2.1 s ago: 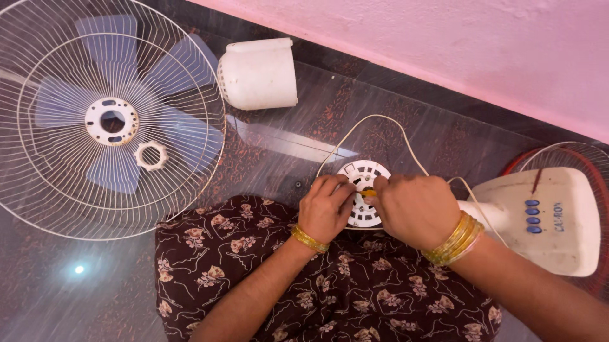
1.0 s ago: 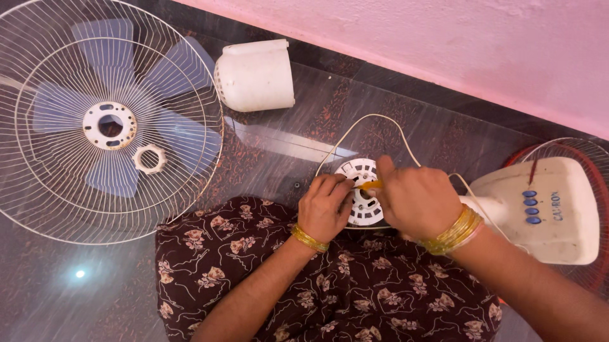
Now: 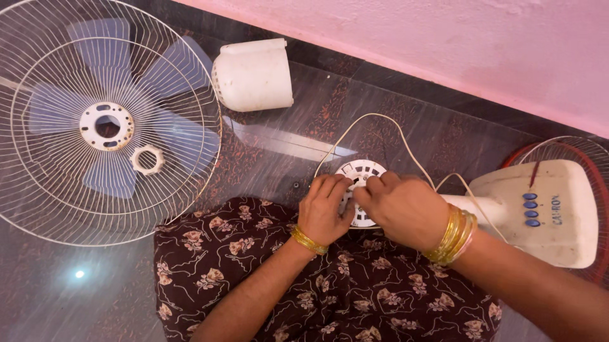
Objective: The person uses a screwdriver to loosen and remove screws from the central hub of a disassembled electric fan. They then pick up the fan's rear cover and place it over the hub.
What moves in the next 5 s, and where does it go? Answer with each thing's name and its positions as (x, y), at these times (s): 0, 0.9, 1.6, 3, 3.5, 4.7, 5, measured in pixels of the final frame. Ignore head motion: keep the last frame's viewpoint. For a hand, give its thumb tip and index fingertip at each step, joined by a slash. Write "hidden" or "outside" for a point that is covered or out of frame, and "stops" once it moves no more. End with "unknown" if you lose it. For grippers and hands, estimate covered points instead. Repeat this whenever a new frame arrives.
right hand: (377, 209)/(371, 197) (372, 192)/(383, 184) (376, 196)/(371, 179) (371, 205)/(362, 188) (368, 203)/(373, 193) (362, 194)/(377, 187) (378, 205)/(369, 192)

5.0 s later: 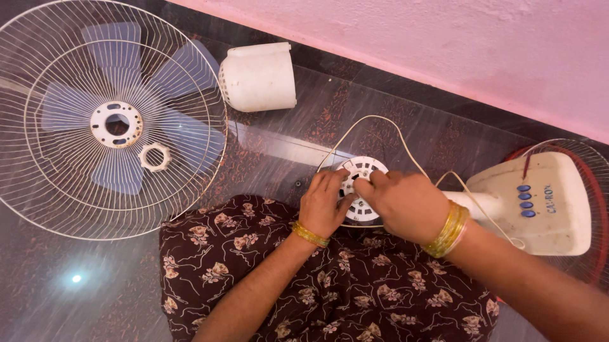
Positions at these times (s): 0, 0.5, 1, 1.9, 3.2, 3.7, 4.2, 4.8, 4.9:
yellow-handled screwdriver: (360, 187) (361, 189) (367, 187) (392, 175) (380, 212) (377, 210) (376, 210) stops
white fan body with motor and base: (474, 205) (476, 204) (475, 206) (502, 202) (468, 204) stops
left hand: (353, 196)/(346, 172) (353, 194)/(345, 171) (354, 196)/(344, 171) (354, 195)/(343, 170) (362, 212)/(354, 182) stops
right hand: (378, 202)/(370, 190) (364, 199)/(371, 180) (375, 189)/(380, 179) (406, 181)/(410, 179) (392, 227)/(383, 210) (394, 231)/(383, 210) (389, 233)/(379, 210) (388, 228)/(379, 211) (393, 224)/(385, 209)

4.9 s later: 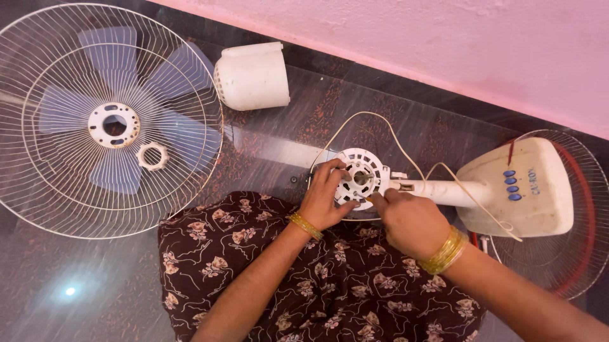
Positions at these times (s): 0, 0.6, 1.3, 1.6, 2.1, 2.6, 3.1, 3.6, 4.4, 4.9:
left hand: (355, 204)/(346, 178) (356, 206)/(347, 178) (355, 207)/(346, 178) (355, 204)/(347, 176) (355, 206)/(346, 180) (356, 205)/(346, 179) (356, 203)/(346, 182) (355, 203)/(352, 189) stops
right hand: (388, 214)/(380, 201) (381, 223)/(375, 204) (377, 208)/(366, 200) (375, 218)/(377, 205) (380, 211)/(370, 201) (379, 212)/(377, 207) (378, 215)/(369, 190) (378, 212)/(371, 199) stops

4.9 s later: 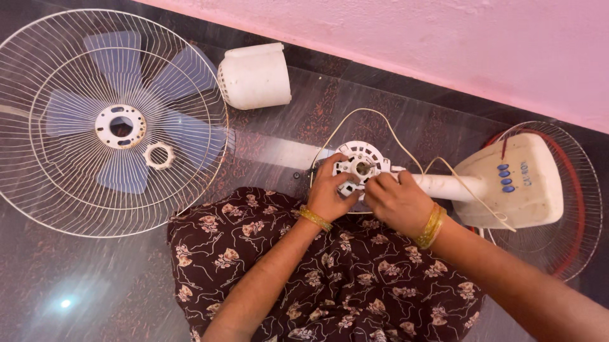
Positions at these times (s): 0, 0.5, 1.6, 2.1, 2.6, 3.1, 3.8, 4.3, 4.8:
yellow-handled screwdriver: (373, 191) (374, 192) hidden (381, 193) (412, 179) (388, 164) stops
white fan body with motor and base: (454, 188) (455, 189) (454, 188) (454, 188) (466, 189) (463, 189) (464, 190) (463, 192) (465, 198)
left hand: (358, 195)/(356, 183) (360, 195)/(354, 182) (357, 194)/(354, 181) (359, 195)/(353, 184) (363, 190)/(359, 186) (367, 190)/(363, 186) (370, 192)/(363, 185) (364, 189)/(360, 183) (372, 190)/(362, 179)
right hand: (381, 201)/(375, 190) (386, 202)/(376, 193) (378, 203)/(379, 193) (387, 201)/(381, 191) (410, 187)/(405, 176) (378, 169)/(376, 154) stops

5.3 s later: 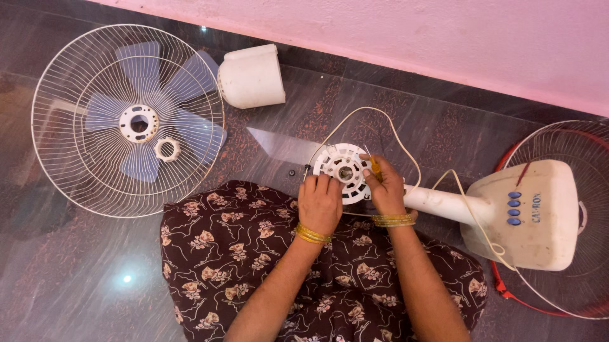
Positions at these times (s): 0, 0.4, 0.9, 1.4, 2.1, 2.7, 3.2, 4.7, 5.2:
yellow-handled screwdriver: (376, 167) (376, 166) (377, 165) (376, 164) (399, 170) (346, 186) (343, 187) (339, 183) (340, 183)
right hand: (365, 172)/(363, 156) (365, 172)/(364, 156) (365, 170)/(364, 155) (365, 171)/(364, 155) (385, 179)/(389, 164) (366, 204)/(353, 188) (361, 203)/(350, 189) (358, 193)/(348, 174) (341, 194)/(352, 174)

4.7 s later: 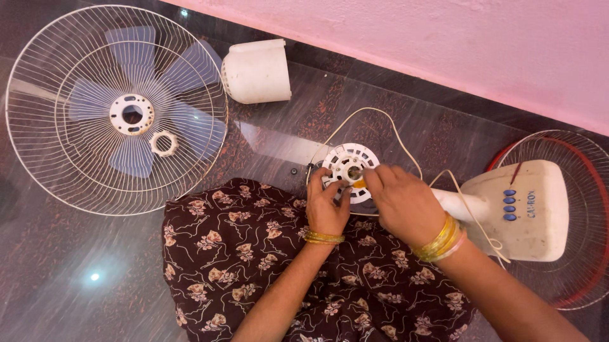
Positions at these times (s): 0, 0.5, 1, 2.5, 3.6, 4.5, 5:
right hand: (378, 195)/(369, 175) (361, 195)/(372, 175) (364, 188)/(383, 189) (371, 203)/(363, 190) (372, 211)/(362, 188) (376, 203)/(368, 188) (370, 198)/(362, 178)

